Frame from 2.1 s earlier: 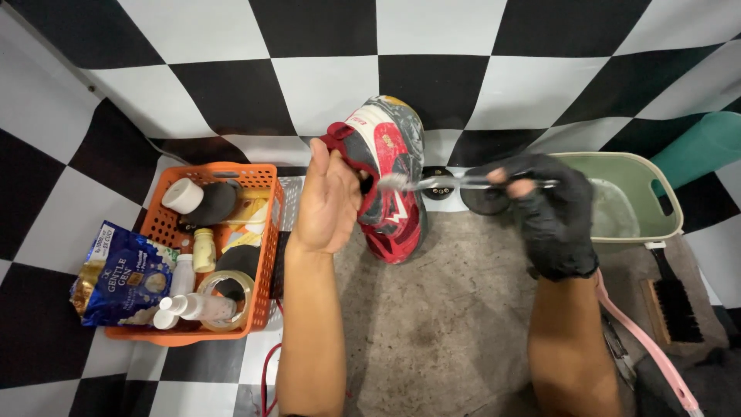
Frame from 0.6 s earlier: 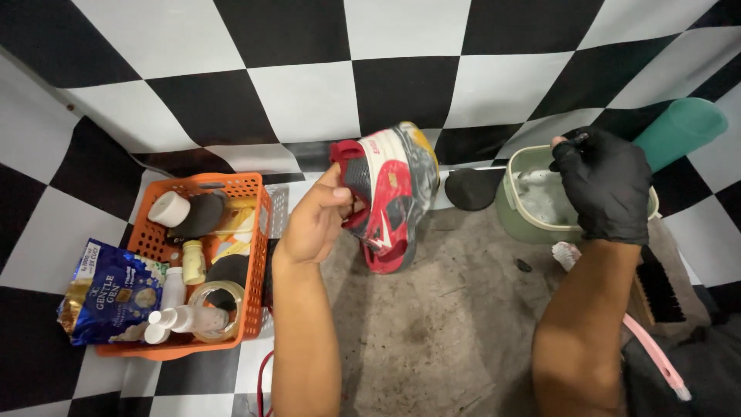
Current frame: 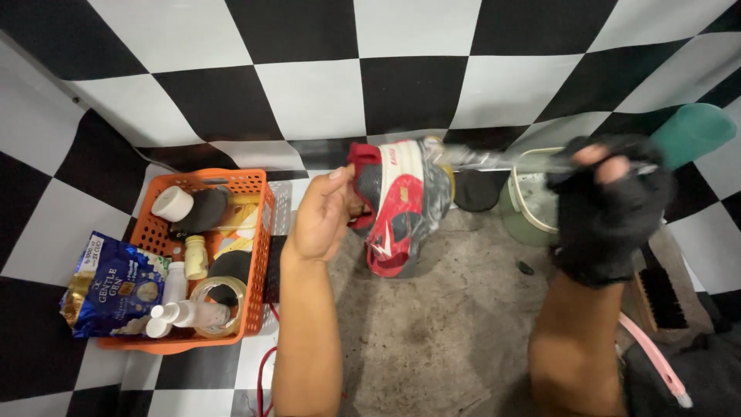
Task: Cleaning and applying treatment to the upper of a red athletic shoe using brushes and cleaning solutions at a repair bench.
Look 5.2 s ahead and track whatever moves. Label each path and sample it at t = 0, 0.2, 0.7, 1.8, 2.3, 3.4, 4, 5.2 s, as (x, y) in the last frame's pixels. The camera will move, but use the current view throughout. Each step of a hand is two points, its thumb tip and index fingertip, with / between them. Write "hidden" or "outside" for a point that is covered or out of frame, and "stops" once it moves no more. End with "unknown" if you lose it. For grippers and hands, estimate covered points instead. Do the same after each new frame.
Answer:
red and gray athletic shoe: (399, 203) (412, 208) (415, 210) (419, 211) (414, 209) (400, 197) (387, 192) (374, 183)
clear toothbrush: (527, 161) (483, 189) (470, 191) (485, 183) (496, 186) (471, 204) (460, 208) (438, 216)
left hand: (341, 174)/(380, 174) (355, 175)/(394, 172) (333, 167)/(412, 174) (330, 168)/(421, 180) (320, 166)/(411, 184) (303, 157)/(387, 183) (287, 155)/(368, 172) (330, 147)/(356, 142)
right hand: (614, 163)/(599, 160) (552, 178)/(536, 179) (541, 177)/(521, 175) (552, 175)/(535, 177) (549, 173)/(531, 180) (524, 179)/(511, 180) (497, 186)/(485, 193) (464, 195)/(452, 204)

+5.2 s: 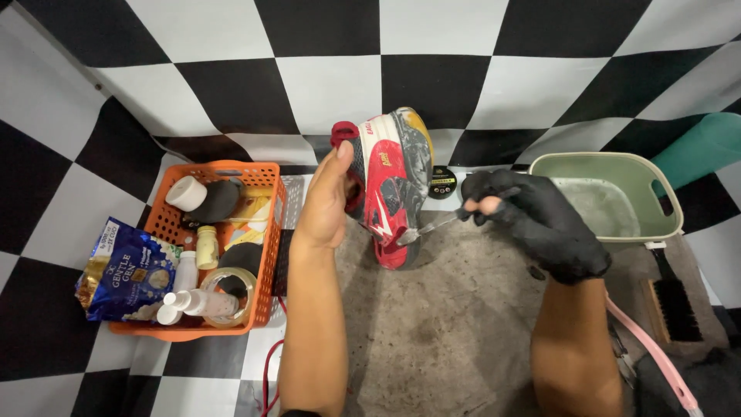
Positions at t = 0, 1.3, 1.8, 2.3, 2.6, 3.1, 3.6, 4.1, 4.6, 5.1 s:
red and gray athletic shoe: (389, 183) (404, 222) (398, 218) (434, 253) (432, 246) (427, 248) (423, 245) (423, 239) (422, 242) (418, 245)
clear toothbrush: (454, 219) (606, 172) (652, 177) (672, 171) (677, 158) (484, 217) (462, 221) (470, 223) (487, 218) (487, 213)
left hand: (347, 145)/(373, 140) (326, 172)/(397, 194) (350, 208)/(369, 197) (408, 277)/(391, 268) (403, 274)/(382, 257) (394, 273)/(390, 259) (399, 272)/(394, 256) (399, 267)/(392, 252) (397, 269)/(393, 254) (393, 271)/(391, 256)
right hand: (482, 198)/(469, 207) (658, 145)/(629, 153) outside/(695, 163) outside outside (573, 150)/(538, 175) (542, 143)/(514, 172) (546, 142)/(520, 168) (525, 158)/(506, 185) (560, 149)/(537, 175)

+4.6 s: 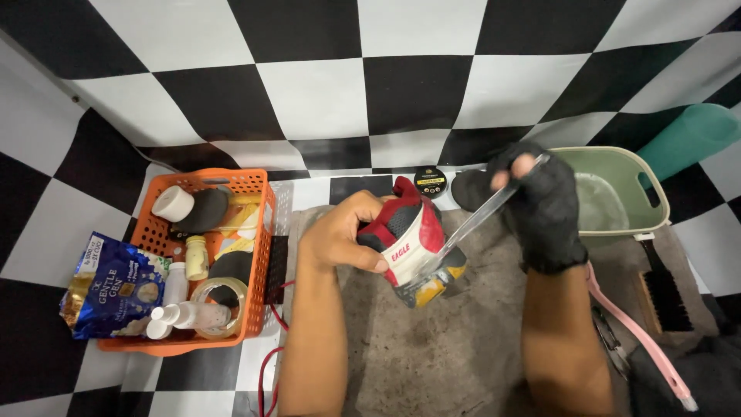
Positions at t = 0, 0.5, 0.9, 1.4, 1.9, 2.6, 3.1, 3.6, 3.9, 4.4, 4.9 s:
red and gray athletic shoe: (412, 243) (408, 247) (391, 249) (390, 252) (398, 257) (383, 293) (369, 303) (417, 324) (401, 322) stops
clear toothbrush: (477, 217) (476, 211) (470, 214) (596, 167) (557, 187) (582, 190) (512, 322) (456, 384) (435, 405) (430, 377) (411, 408)
left hand: (388, 271)/(383, 256) (384, 274)/(381, 258) (367, 273)/(362, 259) (364, 274)/(347, 254) (371, 275)/(358, 260) (399, 385)/(372, 380) (377, 385)/(370, 339) (369, 376)/(380, 372) (353, 373)/(382, 346) (342, 349)/(386, 337) (337, 339)/(386, 334)
right hand: (511, 155)/(494, 183) (546, 145)/(524, 172) (544, 153)/(516, 179) (636, 129)/(620, 153) (558, 183)/(554, 193) (611, 180)/(607, 186) (535, 379)/(532, 340) outside/(478, 395) outside/(451, 405) (448, 406)/(449, 391) (435, 410)/(434, 391)

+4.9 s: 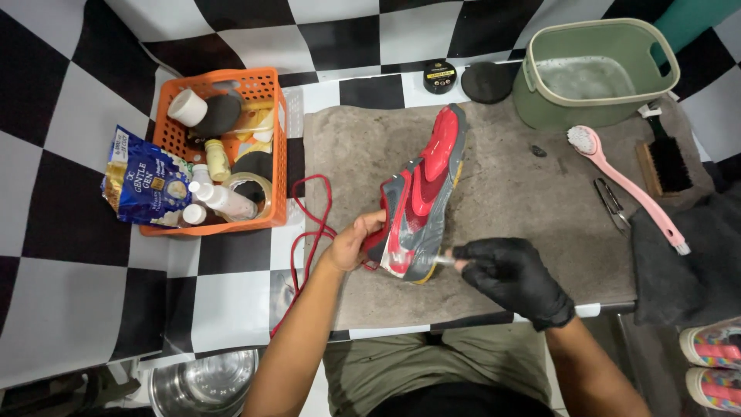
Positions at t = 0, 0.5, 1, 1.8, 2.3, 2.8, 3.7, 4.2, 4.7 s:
clear toothbrush: (438, 259) (448, 211) (437, 197) (459, 214) (456, 226) (451, 244) (446, 266) (450, 280) (556, 147)
left hand: (365, 213)/(408, 212) (348, 211)/(401, 190) (347, 210)/(404, 190) (345, 211)/(406, 190) (345, 210)/(404, 190) (344, 212)/(405, 193) (345, 213)/(410, 197) (345, 212)/(411, 202) (348, 217)/(409, 209)
right hand: (459, 259)/(458, 242) (461, 229)/(460, 216) (457, 204)/(456, 195) (469, 226)/(469, 216) (474, 236)/(471, 226) (471, 254)/(466, 241) (465, 274)/(463, 257) (481, 275)/(478, 260) (581, 156)/(576, 154)

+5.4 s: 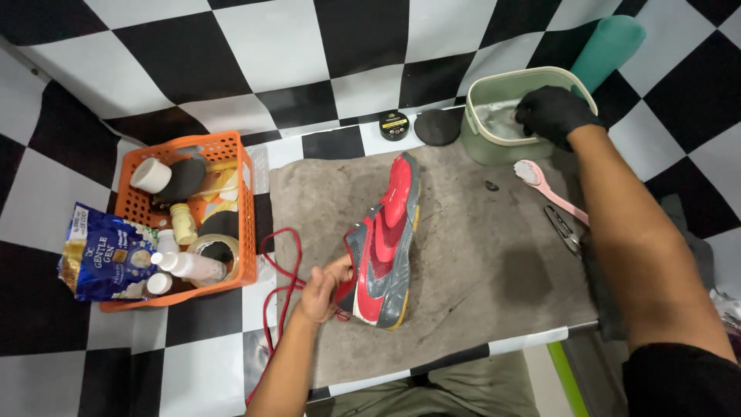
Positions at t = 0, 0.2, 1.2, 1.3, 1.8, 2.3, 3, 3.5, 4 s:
clear toothbrush: (509, 114) (522, 103) (422, 249) (415, 275) (415, 272) (421, 271) (433, 241) (420, 242) (419, 246)
left hand: (316, 271)/(377, 259) (316, 270)/(377, 257) (310, 259)/(370, 237) (312, 258)/(371, 237) (312, 258)/(370, 237) (312, 258)/(368, 237) (311, 259)/(368, 238) (312, 257)/(369, 237) (315, 265)/(373, 247)
right hand: (515, 116)/(520, 128) (531, 109)/(540, 127) (437, 267)/(430, 250) (432, 275)/(424, 258) (436, 278)/(426, 260) (447, 273)/(436, 256) (450, 258)/(440, 238) (437, 262)/(429, 245) (435, 264)/(428, 248)

